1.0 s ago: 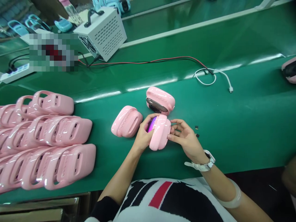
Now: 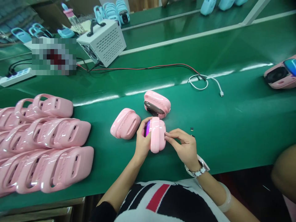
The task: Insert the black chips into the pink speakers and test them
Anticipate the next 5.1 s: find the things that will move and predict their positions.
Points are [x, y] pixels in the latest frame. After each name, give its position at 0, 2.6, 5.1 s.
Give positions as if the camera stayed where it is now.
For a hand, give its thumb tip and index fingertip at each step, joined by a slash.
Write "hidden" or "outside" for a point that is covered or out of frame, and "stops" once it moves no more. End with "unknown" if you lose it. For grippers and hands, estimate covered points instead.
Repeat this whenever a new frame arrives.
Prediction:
pink speaker: [155, 134] [229, 44] [229, 44]
pink speaker: [157, 104] [143, 121] [164, 142]
left hand: [155, 129]/[153, 119] [155, 124]/[120, 79] [163, 136]/[155, 117]
right hand: [166, 136]/[165, 137] [164, 112]/[164, 115] [174, 147]/[171, 121]

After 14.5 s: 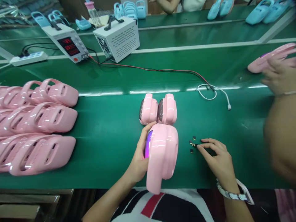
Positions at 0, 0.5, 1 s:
pink speaker: [154, 157] [158, 160] [177, 147]
right hand: [198, 145]/[198, 149] [196, 119]/[195, 123] [201, 168]/[208, 176]

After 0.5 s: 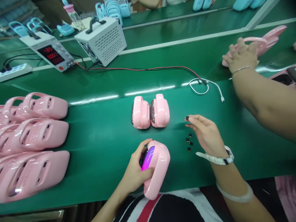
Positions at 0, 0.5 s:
pink speaker: [154, 165] [172, 149]
left hand: [154, 169]/[151, 142] [175, 151]/[158, 133]
right hand: [188, 119]/[188, 122] [194, 175]/[202, 182]

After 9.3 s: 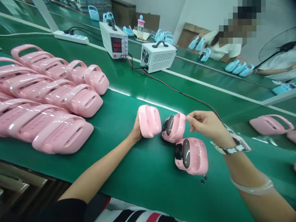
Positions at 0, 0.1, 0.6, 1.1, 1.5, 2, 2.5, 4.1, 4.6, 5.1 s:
pink speaker: hidden [150, 124] [152, 132] [151, 146] [150, 161] [151, 189] [149, 186] [250, 120] stops
pink speaker: [174, 128] [174, 128] [194, 117] [214, 145] [217, 144] stops
pink speaker: [192, 156] [192, 156] [192, 156] [192, 156] [192, 156] [192, 156] [192, 156] [195, 158] [200, 193] outside
right hand: [182, 117]/[189, 125] [175, 116]/[187, 123] [207, 106]/[212, 106] [233, 142]/[242, 143] [227, 191]/[226, 188] [199, 220]/[195, 178] [205, 210]/[203, 187] unknown

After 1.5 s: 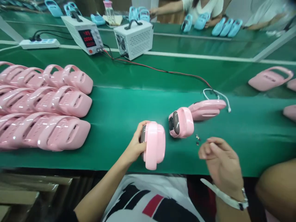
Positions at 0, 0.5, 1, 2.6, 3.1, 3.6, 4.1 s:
pink speaker: [153, 144] [159, 165] [156, 163] [238, 81] stops
pink speaker: [181, 123] [181, 123] [181, 123] [184, 126] [179, 145] [188, 170] [177, 147]
left hand: [154, 142]/[151, 125] [176, 163]/[174, 141] [178, 159]/[169, 134] [183, 131]/[176, 114] [177, 142]/[175, 136] [187, 159]/[184, 133] [177, 152]/[166, 114]
right hand: [207, 141]/[207, 140] [183, 166]/[181, 139] [188, 158]/[186, 143] unknown

